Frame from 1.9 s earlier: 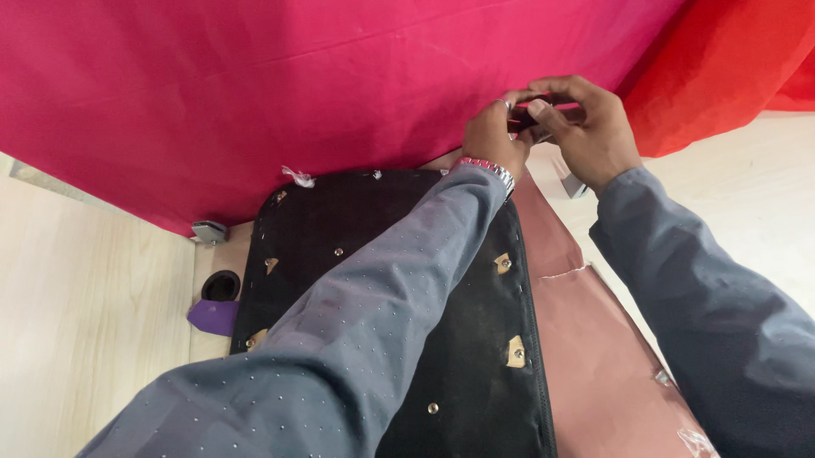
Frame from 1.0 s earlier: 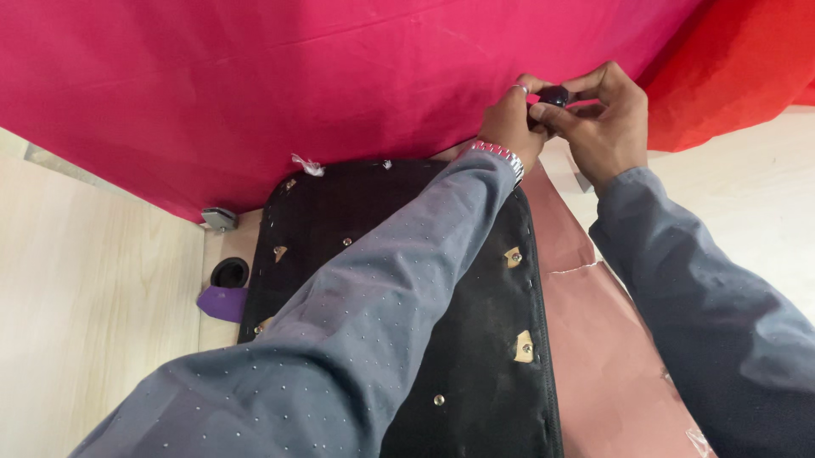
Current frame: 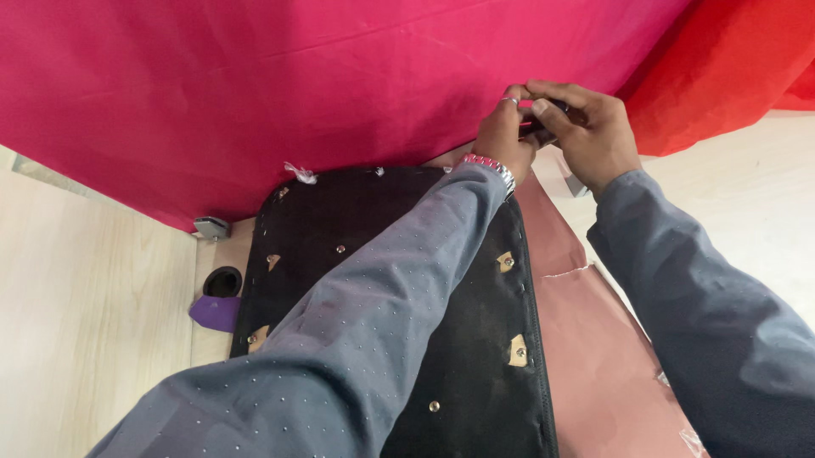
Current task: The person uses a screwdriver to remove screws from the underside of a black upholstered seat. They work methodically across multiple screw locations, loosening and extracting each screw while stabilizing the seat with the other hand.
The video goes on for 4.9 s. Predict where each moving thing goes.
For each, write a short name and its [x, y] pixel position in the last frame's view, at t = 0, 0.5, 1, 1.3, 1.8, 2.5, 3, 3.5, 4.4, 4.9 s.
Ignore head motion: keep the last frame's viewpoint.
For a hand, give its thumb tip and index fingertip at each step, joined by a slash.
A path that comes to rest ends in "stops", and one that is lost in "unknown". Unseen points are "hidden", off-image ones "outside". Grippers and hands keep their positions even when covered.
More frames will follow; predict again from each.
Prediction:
black-handled screwdriver: [532, 125] [525, 140] [507, 142] [508, 144] [526, 143] [514, 145] [512, 147] [513, 145] [527, 134] [528, 142]
left hand: [538, 131]/[533, 95] [466, 238]/[440, 192] [400, 305]/[366, 267] [402, 301]/[364, 265] [400, 298]/[359, 263] [400, 297]/[359, 261] [400, 296]/[360, 260] [426, 272]/[392, 228] [540, 127]/[527, 111] [537, 136]/[525, 99]
right hand: [539, 107]/[529, 87] [524, 121]/[529, 82] [508, 124]/[506, 98] [515, 119]/[510, 96] [535, 112]/[532, 92] [515, 119]/[515, 100] [513, 117]/[521, 96] [519, 109]/[512, 89] [532, 110]/[538, 78] [525, 112]/[532, 92]

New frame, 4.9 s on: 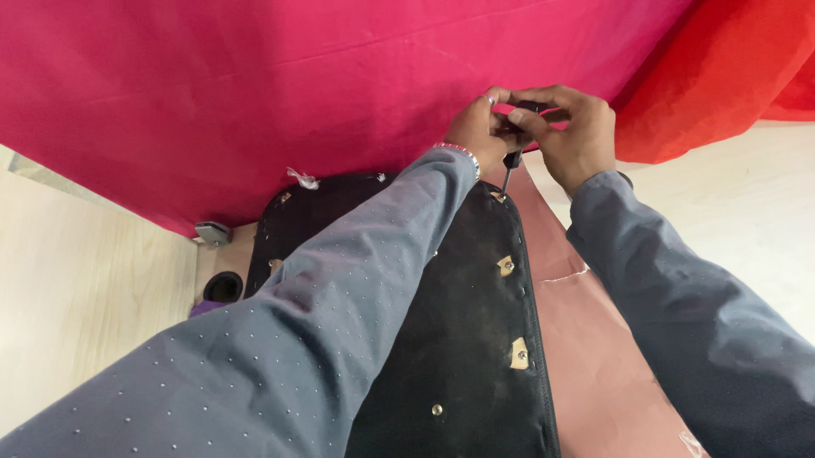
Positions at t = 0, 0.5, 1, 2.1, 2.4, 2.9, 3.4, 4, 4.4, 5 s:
black-handled screwdriver: [516, 145] [511, 146] [514, 138] [633, 349] [609, 350] [587, 344] [561, 351] [553, 331] [539, 327] [557, 310]
left hand: [525, 140]/[513, 105] [517, 137]/[518, 111] [510, 143]/[510, 115] [534, 413]/[521, 346] [534, 414]/[530, 355] [533, 414]/[530, 357] [535, 414]/[531, 357] [556, 370]/[539, 316] [554, 344]/[538, 321] [565, 335]/[550, 308]
right hand: [512, 116]/[518, 97] [516, 124]/[520, 97] [503, 126]/[531, 114] [657, 337]/[680, 318] [629, 344]/[650, 320] [601, 338]/[617, 310] [569, 349]/[555, 304] [561, 319]/[555, 292] [546, 318]/[534, 301] [570, 309]/[557, 280]

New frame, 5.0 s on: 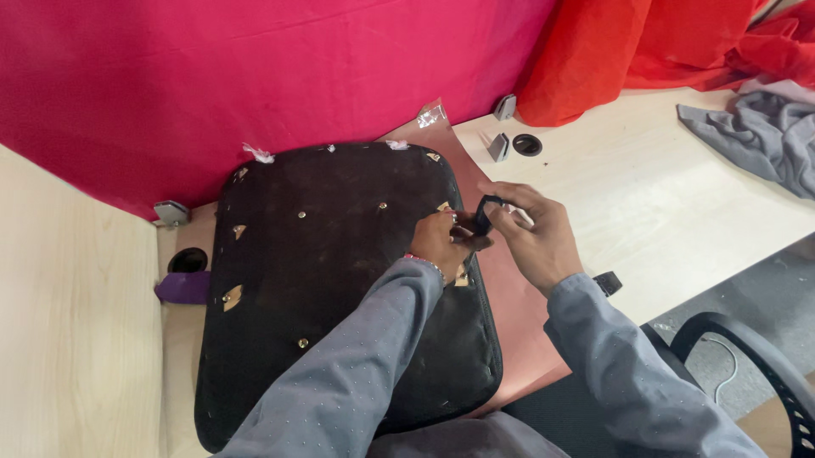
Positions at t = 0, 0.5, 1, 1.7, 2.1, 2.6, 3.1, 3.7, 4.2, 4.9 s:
left hand: [490, 245]/[479, 227] [495, 238]/[480, 221] [489, 231]/[478, 215] [499, 227]/[487, 201] [491, 232]/[481, 207] [475, 230]/[470, 202] [479, 213]/[477, 198] [501, 223]/[486, 196] [508, 231]/[490, 210] [501, 229]/[479, 208]
right hand: [490, 212]/[481, 191] [489, 205]/[482, 188] [484, 203]/[477, 185] [492, 203]/[493, 186] [486, 213]/[487, 190] [482, 205]/[477, 189] [486, 202]/[481, 182] [496, 200]/[499, 185] [490, 208]/[491, 192] [484, 206]/[502, 193]

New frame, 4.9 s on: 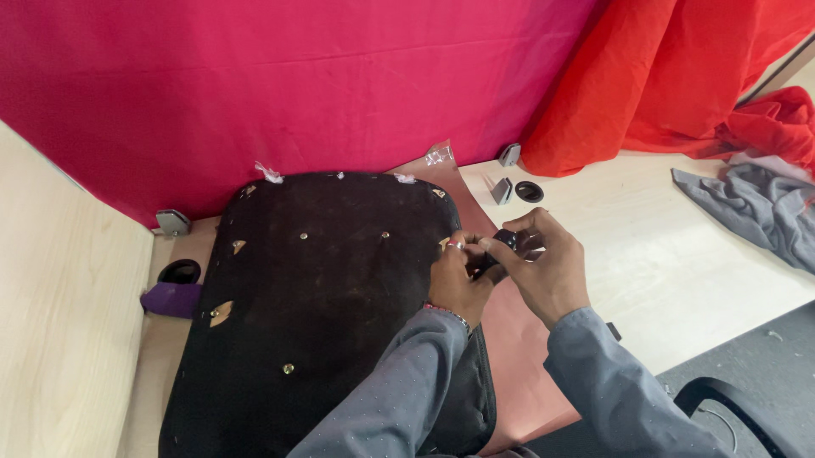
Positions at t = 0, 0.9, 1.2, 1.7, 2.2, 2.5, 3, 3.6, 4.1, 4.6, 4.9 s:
black-handled screwdriver: [492, 257] [493, 257] [490, 258] [492, 257] [482, 260] [485, 253] [481, 260] [468, 256] [482, 250] stops
left hand: [505, 267]/[484, 246] [505, 267]/[490, 244] [508, 270]/[494, 250] [502, 269]/[494, 244] [504, 272]/[489, 247] [494, 269]/[485, 245] [499, 272]/[479, 257] [485, 272]/[468, 250] [490, 264]/[479, 239] [497, 266]/[477, 238] [496, 261]/[475, 243]
right hand: [491, 244]/[508, 233] [502, 245]/[503, 231] [502, 253]/[499, 228] [501, 245]/[497, 232] [492, 253]/[484, 228] [495, 248]/[491, 223] [487, 241]/[484, 229] [471, 248]/[470, 231] [489, 245]/[485, 220] [488, 241]/[489, 226] [486, 235]/[496, 229]

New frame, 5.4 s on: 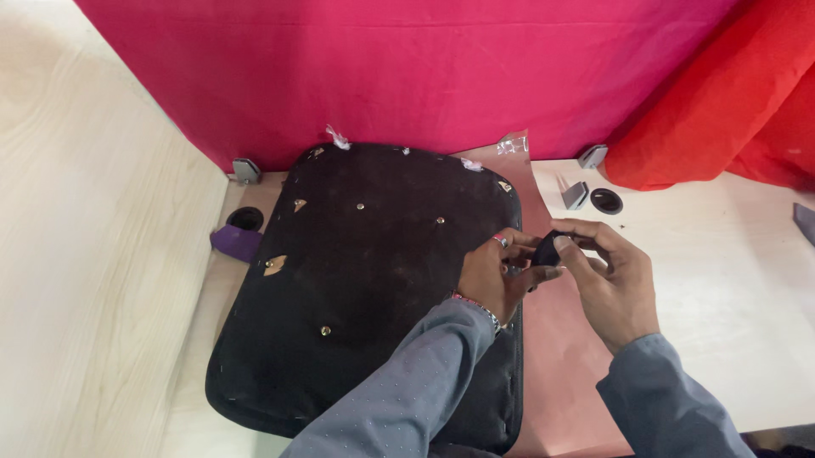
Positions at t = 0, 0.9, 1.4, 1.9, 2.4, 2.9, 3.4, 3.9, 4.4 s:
black-handled screwdriver: [544, 257] [539, 267] [533, 267] [533, 267] [533, 268] [528, 264] [529, 255] [545, 199] [540, 196]
left hand: [559, 275]/[535, 248] [534, 288]/[535, 250] [500, 371]/[498, 303] [497, 370]/[488, 286] [499, 370]/[493, 293] stops
right hand: [563, 245]/[555, 232] [551, 246]/[555, 230] [548, 251]/[547, 216] [542, 257]/[550, 221] [544, 254]/[544, 222] [543, 251]/[538, 222] [538, 243]/[551, 213] [557, 190]/[573, 165] [550, 189]/[561, 166]

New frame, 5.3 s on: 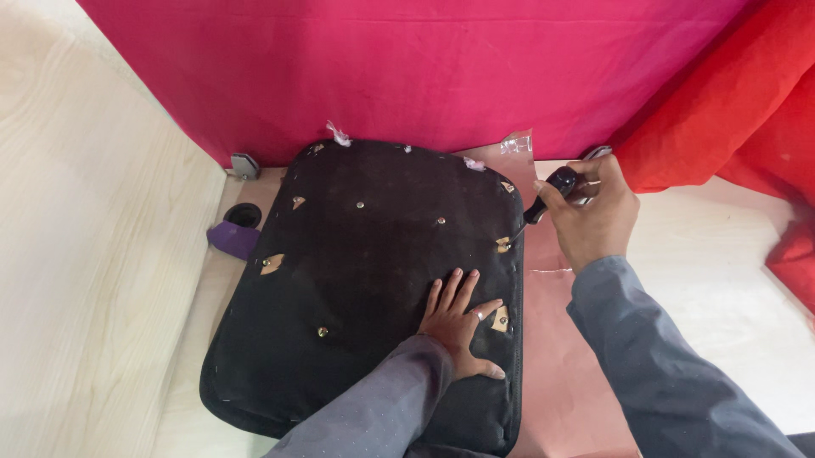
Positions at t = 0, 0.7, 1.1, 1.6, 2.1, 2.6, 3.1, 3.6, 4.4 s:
black-handled screwdriver: [542, 204] [478, 179] [475, 180] [476, 180] [473, 183] [470, 189] [471, 184] [471, 181] [461, 176]
right hand: [540, 185]/[569, 175] [483, 166]/[505, 142] [479, 170]/[501, 144] [478, 171]/[501, 143] [477, 175]/[496, 147] [476, 182]/[493, 153] [476, 176]/[497, 147] [479, 172]/[495, 136] [463, 162]/[462, 141]

